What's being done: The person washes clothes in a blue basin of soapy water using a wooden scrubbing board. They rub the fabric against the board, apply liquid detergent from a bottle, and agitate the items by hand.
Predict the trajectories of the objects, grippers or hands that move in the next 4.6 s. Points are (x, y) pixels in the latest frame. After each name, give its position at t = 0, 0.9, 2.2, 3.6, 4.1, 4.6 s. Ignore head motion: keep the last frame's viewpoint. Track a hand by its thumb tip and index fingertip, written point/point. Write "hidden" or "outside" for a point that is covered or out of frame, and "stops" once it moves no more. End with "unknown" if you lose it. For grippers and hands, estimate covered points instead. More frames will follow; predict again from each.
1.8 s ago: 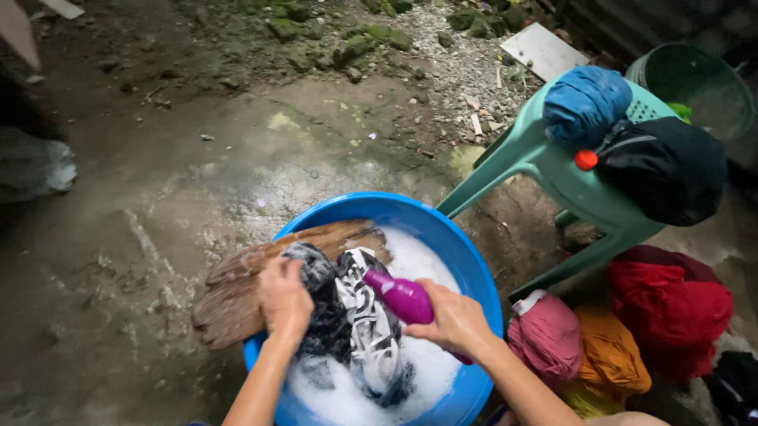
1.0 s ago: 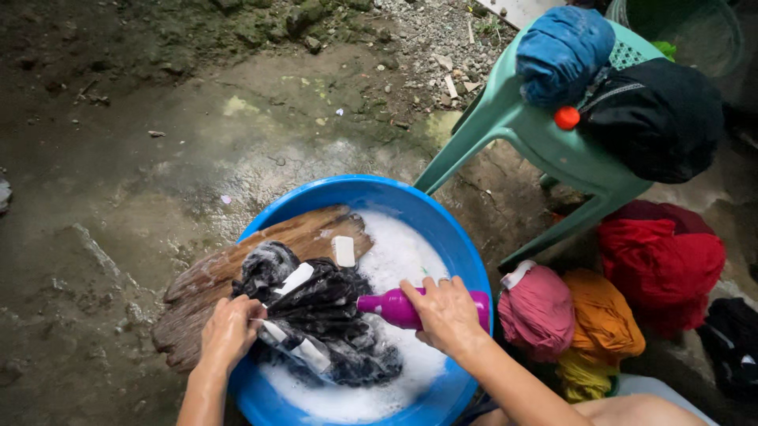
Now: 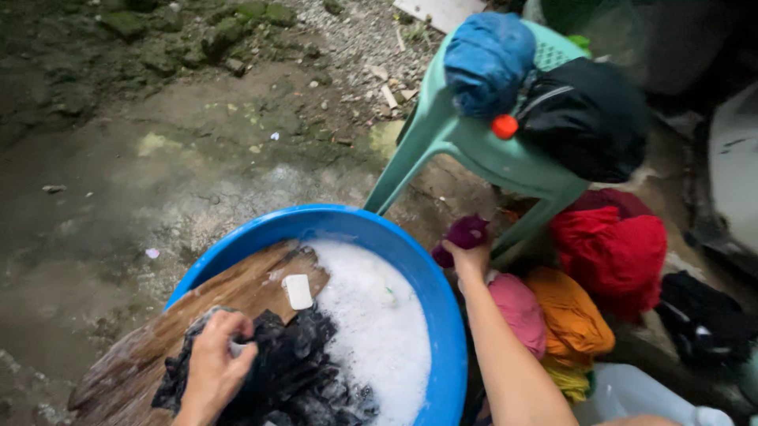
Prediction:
purple detergent bottle: (463, 238) (445, 262) stops
black garment with white print: (270, 367) (284, 383) (289, 389) (281, 394) (299, 380) (295, 385)
left hand: (252, 348)/(246, 335) (248, 351)/(247, 327) (249, 354)/(266, 343) (257, 347)/(288, 359) (267, 354)/(264, 331) (282, 337)/(303, 339)
right hand: (444, 243)/(480, 228) (316, 354)/(312, 331) (317, 369)/(316, 356) (252, 397)/(260, 386) (315, 350)/(322, 342) (276, 391)/(279, 396)

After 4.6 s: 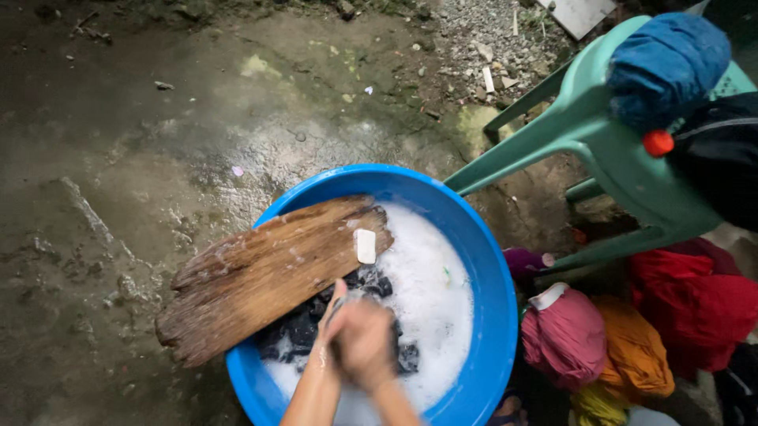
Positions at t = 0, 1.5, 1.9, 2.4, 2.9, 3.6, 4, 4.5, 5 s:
black garment with white print: (358, 328) (355, 324) (356, 325) (360, 323) (385, 330) (366, 331) (382, 341) (380, 325) (373, 326)
left hand: (353, 281)/(370, 290) (361, 294)/(375, 299) (353, 301)/(372, 306) (401, 326)/(406, 329) (388, 301)/(389, 297) (379, 312)/(380, 314) (373, 337)/(373, 327) (364, 286)/(377, 289) (347, 283)/(341, 293)
right hand: (344, 327)/(343, 333) (378, 275)/(374, 288) (383, 295)/(363, 311) (394, 299)/(391, 307) (394, 337)/(403, 303) (369, 324)/(371, 322) (399, 339)/(400, 303) (357, 323)/(366, 318) (409, 300)/(408, 299)

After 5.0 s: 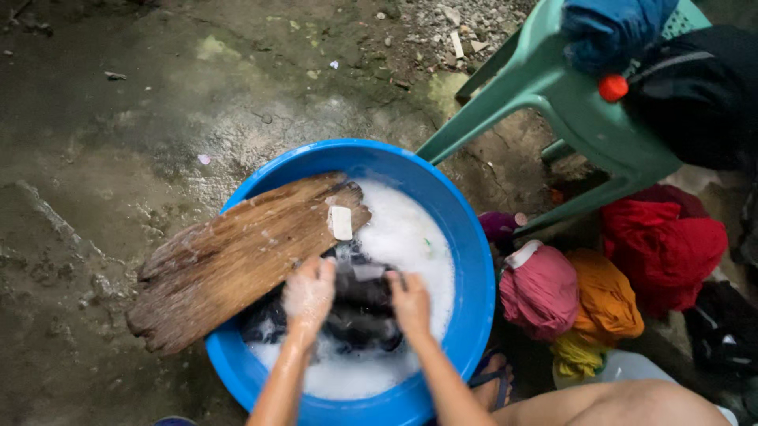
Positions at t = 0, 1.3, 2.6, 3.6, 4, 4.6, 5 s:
black garment with white print: (358, 303) (362, 311) (361, 316) (364, 320) (363, 312) (357, 304) (364, 317)
left hand: (328, 263)/(324, 274) (350, 280)/(357, 298) (337, 282)/(343, 287) (334, 266)/(344, 284) (346, 295)/(330, 272) (285, 254)/(296, 249) (358, 302)/(364, 302)
right hand: (392, 275)/(391, 274) (362, 269)/(364, 289) (340, 297)/(346, 312) (333, 293)/(340, 313) (405, 278)/(397, 277) (397, 288)/(401, 293) (371, 271)/(369, 289)

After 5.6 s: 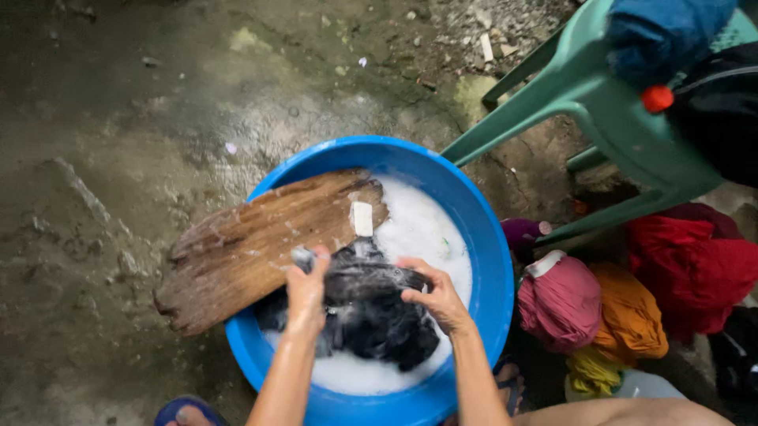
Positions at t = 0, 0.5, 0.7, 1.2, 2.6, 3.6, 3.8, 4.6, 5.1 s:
black garment with white print: (372, 306) (372, 311) (368, 296) (370, 290) (367, 304) (374, 311) (380, 296) (379, 289) (359, 298)
left hand: (325, 251)/(327, 254) (349, 267)/(361, 275) (317, 245)/(335, 247) (351, 252)/(356, 258) (331, 266)/(343, 283) (352, 280)/(355, 278) (357, 306)/(348, 264) (376, 303)/(375, 293) (343, 262)/(351, 261)
right hand: (392, 298)/(389, 277) (355, 272)/(353, 279) (406, 250)/(400, 247) (377, 312)/(386, 291) (353, 291)/(353, 297) (409, 304)/(397, 278) (395, 294)/(398, 269) (379, 256)/(387, 232) (341, 316)/(346, 304)

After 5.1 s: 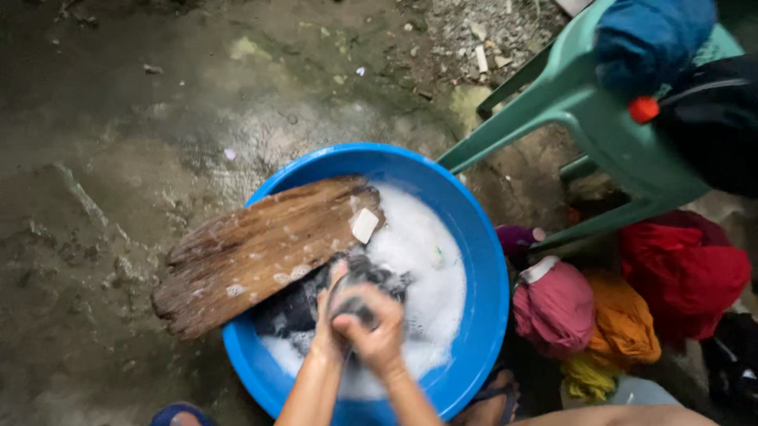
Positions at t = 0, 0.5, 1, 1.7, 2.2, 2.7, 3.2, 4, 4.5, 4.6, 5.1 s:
black garment with white print: (361, 302) (373, 308) (353, 266) (357, 292) (361, 293) (356, 287) (360, 305) (363, 317) (389, 337) (382, 336) (398, 327)
left hand: (346, 266)/(354, 266) (365, 272)/(369, 275) (305, 231)/(320, 225) (363, 273)/(375, 289) (387, 302)/(390, 293) (368, 279)/(381, 283) (453, 306)/(454, 301) (366, 286)/(377, 301) (368, 310)/(363, 300) (334, 299)/(334, 294) (360, 306)/(354, 299)
right hand: (344, 319)/(349, 307) (377, 275)/(378, 287) (413, 310)/(413, 289) (384, 293)/(377, 297) (384, 320)/(379, 281) (378, 259)/(378, 279) (383, 318)/(367, 286) (387, 262)/(389, 287) (400, 293)/(428, 266) (368, 323)/(394, 284) (445, 314)/(445, 299)

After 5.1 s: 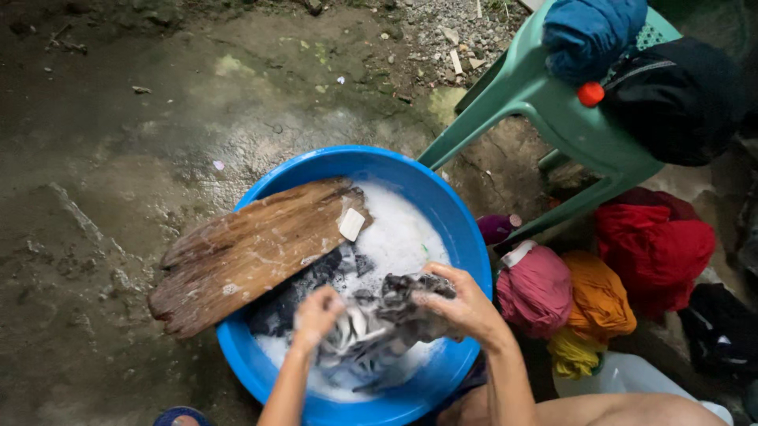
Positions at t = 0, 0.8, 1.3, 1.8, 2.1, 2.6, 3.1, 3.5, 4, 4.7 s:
black garment with white print: (381, 322) (368, 316) (369, 324) (372, 328) (373, 317) (373, 313) (389, 299) (375, 308) (357, 309) (365, 304)
left hand: (346, 307)/(340, 301) (352, 278)/(366, 283) (356, 339)/(353, 328) (374, 290)/(371, 282) (355, 284)/(364, 288) (338, 275)/(347, 295) (414, 299)/(399, 277) (353, 295)/(343, 293) (350, 275)/(355, 275) (381, 292)/(375, 283)
right hand: (420, 302)/(421, 289) (357, 276)/(362, 284) (368, 305)/(382, 290) (383, 306)/(385, 285) (346, 311)/(350, 299) (356, 291)/(357, 299) (431, 232)/(423, 255) (404, 250)/(403, 212) (324, 312)/(322, 321) (357, 305)/(358, 280)

